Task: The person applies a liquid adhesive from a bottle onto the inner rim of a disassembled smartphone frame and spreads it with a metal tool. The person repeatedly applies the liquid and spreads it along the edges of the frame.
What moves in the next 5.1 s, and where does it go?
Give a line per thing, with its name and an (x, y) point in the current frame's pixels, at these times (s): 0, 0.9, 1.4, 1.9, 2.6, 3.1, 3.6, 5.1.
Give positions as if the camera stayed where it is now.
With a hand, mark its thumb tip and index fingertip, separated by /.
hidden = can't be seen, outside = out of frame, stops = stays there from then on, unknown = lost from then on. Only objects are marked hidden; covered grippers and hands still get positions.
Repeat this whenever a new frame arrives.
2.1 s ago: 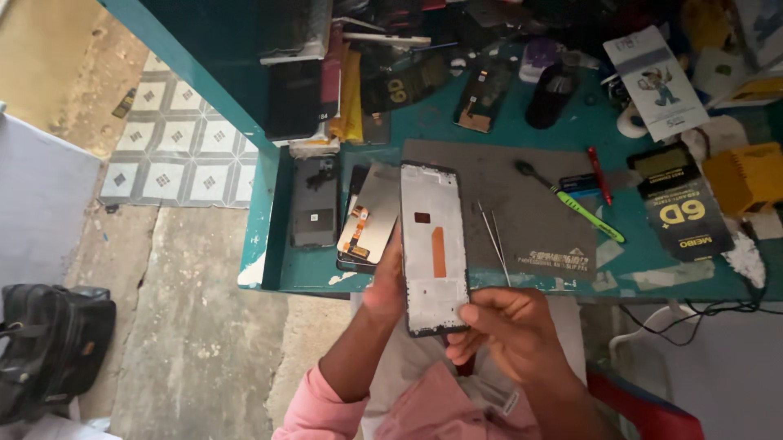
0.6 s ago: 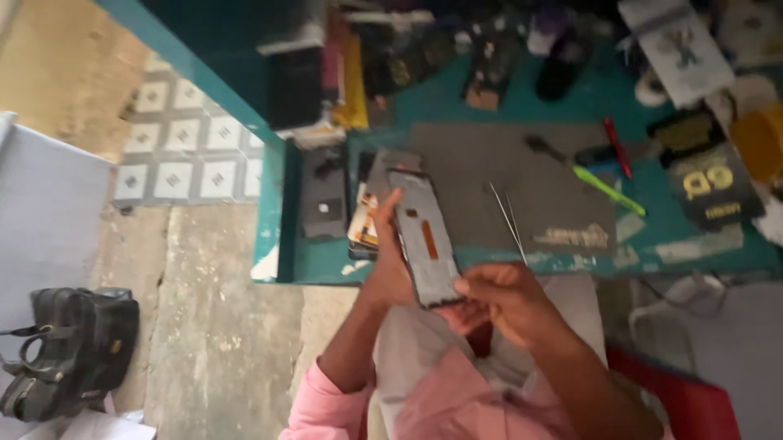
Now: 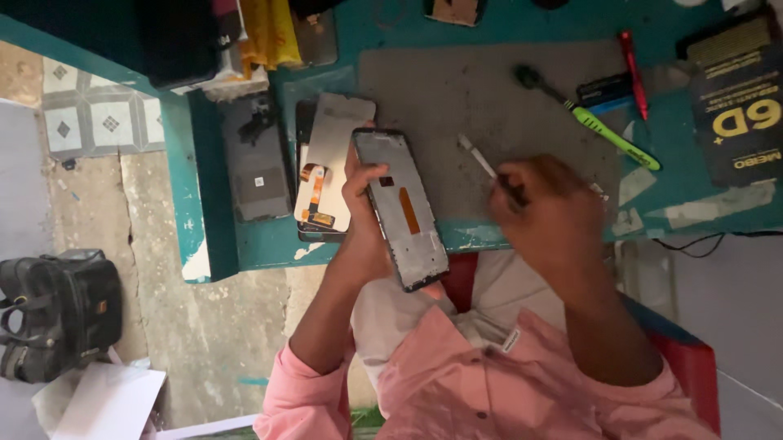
dark glue bottle with white label: (549, 4) hidden hidden (553, 129) (568, 201) (562, 205) (561, 210) (550, 192)
metal tweezers: (489, 171) (524, 124) (494, 152) stops
left hand: (443, 288)/(378, 169) (454, 285)/(392, 171) (365, 188)/(367, 132) (420, 207)/(358, 189) (460, 276)/(352, 189) (464, 298)/(356, 188) (462, 287)/(350, 188) (465, 295)/(359, 186)
right hand: (502, 183)/(511, 168) (526, 143)/(538, 133) unknown

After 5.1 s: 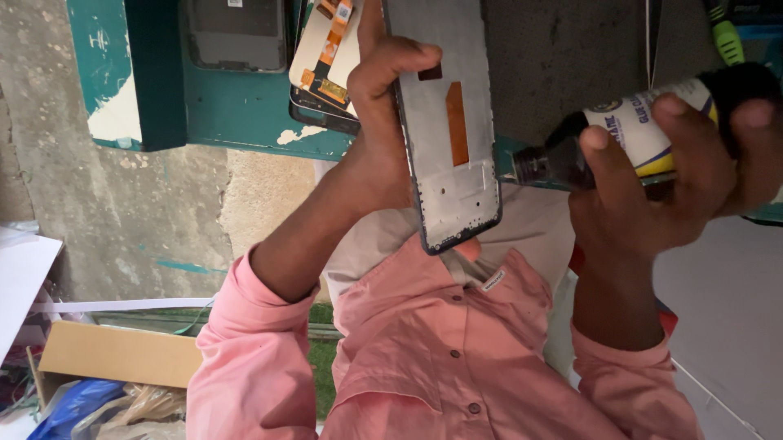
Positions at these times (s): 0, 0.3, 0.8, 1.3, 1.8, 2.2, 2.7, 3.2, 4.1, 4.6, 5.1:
smartphone frame with silver plate: (444, 112) (445, 113) (446, 113) (446, 110) (450, 118) (451, 119) (453, 123) (459, 131) (458, 134) (454, 122) (454, 121)
dark glue bottle with white label: (648, 132) (646, 118) (643, 93) (641, 50) (640, 19) (660, 9) outside outside outside outside outside
left hand: (495, 238)/(417, 49) (488, 239)/(415, 56) (487, 237)/(415, 60) (490, 221)/(423, 56) (497, 191)/(435, 57) (497, 195)/(439, 58) (494, 193)/(442, 66) (487, 227)/(450, 69) (478, 214)/(451, 73) (462, 214)/(451, 67) (463, 218)/(457, 63)
right hand: (601, 144)/(588, 143) (600, 135)/(587, 130) (611, 111)/(586, 104) (602, 70)/(577, 64) (613, 43)/(579, 23) (619, 42)/(593, 18) (637, 35)/outside (653, 7)/outside outside outside outside

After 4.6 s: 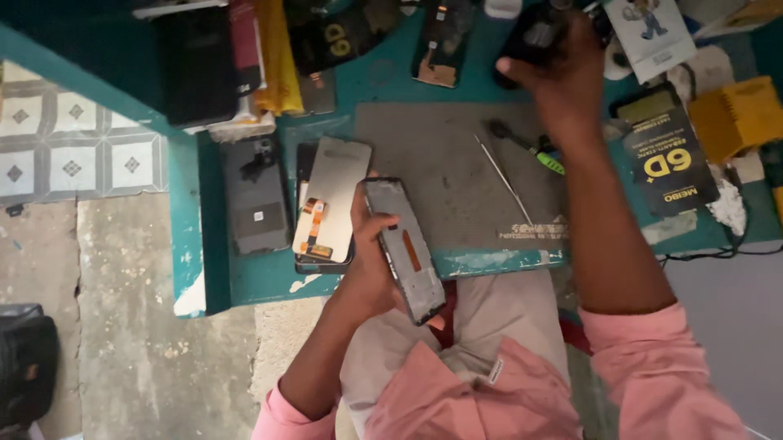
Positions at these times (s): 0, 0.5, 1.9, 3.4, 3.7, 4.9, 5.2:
smartphone frame with silver plate: (405, 251) (405, 250) (402, 245) (401, 247) (403, 248) (409, 219) (402, 225)
dark glue bottle with white label: (538, 43) (506, 60) hidden hidden hidden hidden hidden
metal tweezers: (504, 178) (504, 178) (548, 232) (617, 310) (557, 290) (516, 313) (512, 311)
left hand: (438, 316)/(388, 219) (439, 319)/(391, 216) (440, 314)/(387, 213) (446, 319)/(387, 214) (440, 309)/(390, 216) (437, 292)/(398, 192) (442, 284)/(393, 201)
right hand: (490, 56)/outside (509, 62)/(551, 17) (535, 235)/(536, 212) (604, 312)/(613, 295) (531, 281)/(545, 265) (486, 300)/(491, 279) (482, 302)/(490, 280)

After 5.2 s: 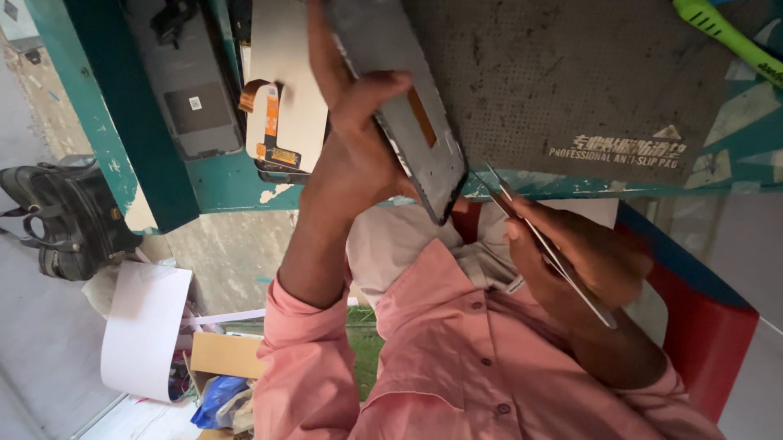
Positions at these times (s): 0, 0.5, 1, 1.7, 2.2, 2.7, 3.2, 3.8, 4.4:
smartphone frame with silver plate: (404, 104) (405, 82) (391, 89) (399, 85) (413, 82) (417, 81) (417, 66) (419, 63) (420, 55)
metal tweezers: (547, 244) (548, 229) (542, 230) (541, 227) (540, 233) (532, 226) (527, 208) (532, 209) (530, 191)
left hand: (460, 188)/(384, 66) (456, 188)/(367, 20) (456, 190)/(359, 43) (459, 192)/(362, 45) (463, 190)/(383, 12) (468, 185)/(388, 6) (460, 135)/outside (472, 177)/outside (469, 125)/outside
right hand: (511, 219)/(527, 194) (506, 195)/(515, 171) (502, 198)/(514, 175) (499, 194)/(508, 176) (493, 201)/(505, 180) (489, 179)/(500, 169) (483, 166)/(497, 156) (490, 174)/(502, 159) (489, 155)/(496, 140)

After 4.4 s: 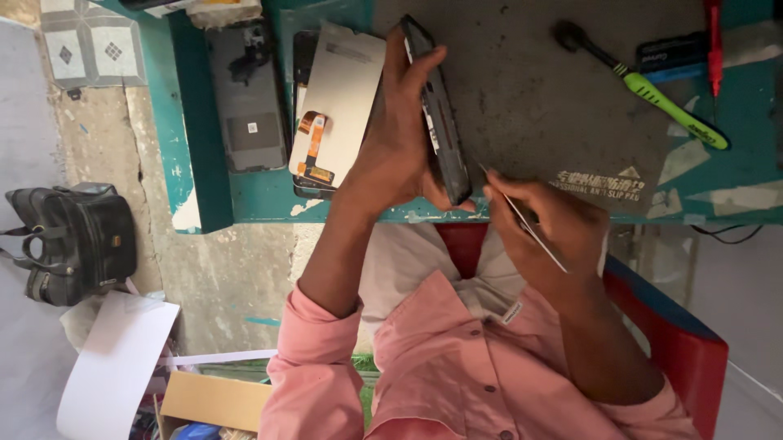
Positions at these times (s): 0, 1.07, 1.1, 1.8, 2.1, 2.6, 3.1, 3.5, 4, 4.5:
metal tweezers: (524, 219) (509, 117) (518, 132) (511, 71) (508, 77) (533, 221) (544, 226) (526, 164) (543, 210) (548, 240)
left hand: (472, 169)/(434, 53) (472, 214)/(429, 42) (472, 213)/(430, 42) (470, 216)/(412, 33) (469, 214)/(412, 29) (472, 213)/(410, 33) (466, 221)/(414, 40) (470, 218)/(412, 41) (472, 225)/(414, 44) (461, 225)/(409, 41)
right hand: (490, 189)/(496, 177) (468, 98)/(473, 83) (472, 108)/(476, 93) (465, 51)/(465, 39) (466, 56)/(464, 47) (495, 191)/(500, 182) (497, 200)/(503, 187) (477, 143)/(479, 131) (491, 183)/(495, 170) (499, 216)/(505, 203)

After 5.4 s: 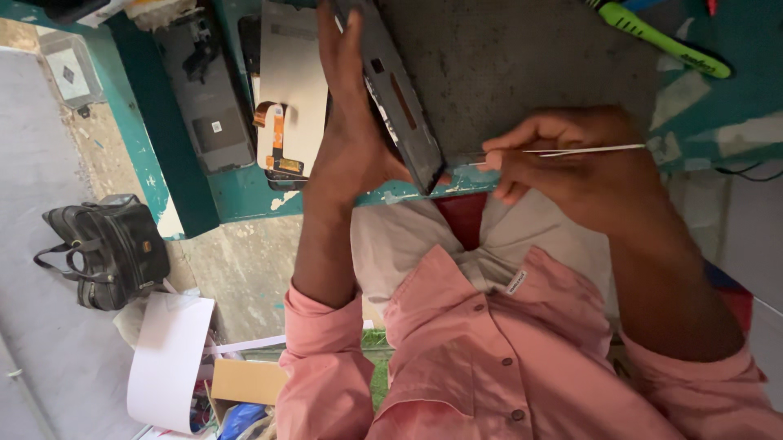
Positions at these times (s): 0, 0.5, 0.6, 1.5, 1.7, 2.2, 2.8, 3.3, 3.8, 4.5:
smartphone frame with silver plate: (394, 95) (398, 83) (398, 79) (396, 82) (396, 80) (396, 79) (385, 84) (375, 93) (392, 214) (379, 228)
metal tweezers: (557, 153) (514, 184) (500, 149) (498, 142) (491, 111) (459, 5) (477, 25) (463, 41) stops
green and black toothbrush: (626, 21) (626, 21) (626, 21) (626, 21) (626, 21) (626, 21) (626, 21) (698, 52) (585, 122) (420, 224)
left hand: (451, 181)/(346, 24) (454, 177)/(360, 7) (458, 157)/(361, 6) (450, 183)/(360, 5) (445, 186)/(361, 4) (447, 181)/(359, 4) (415, 125)/outside (444, 167)/(305, 35) (442, 221)/(310, 148) (344, 189)/(338, 96)
right hand: (499, 158)/(494, 151) (462, 154)/(468, 139) (450, 122)/(454, 109) (451, 124)/(448, 104) (445, 101)/(443, 84) outside (511, 14)/outside outside (505, 51)/(477, 43) (470, 208)/(424, 224)

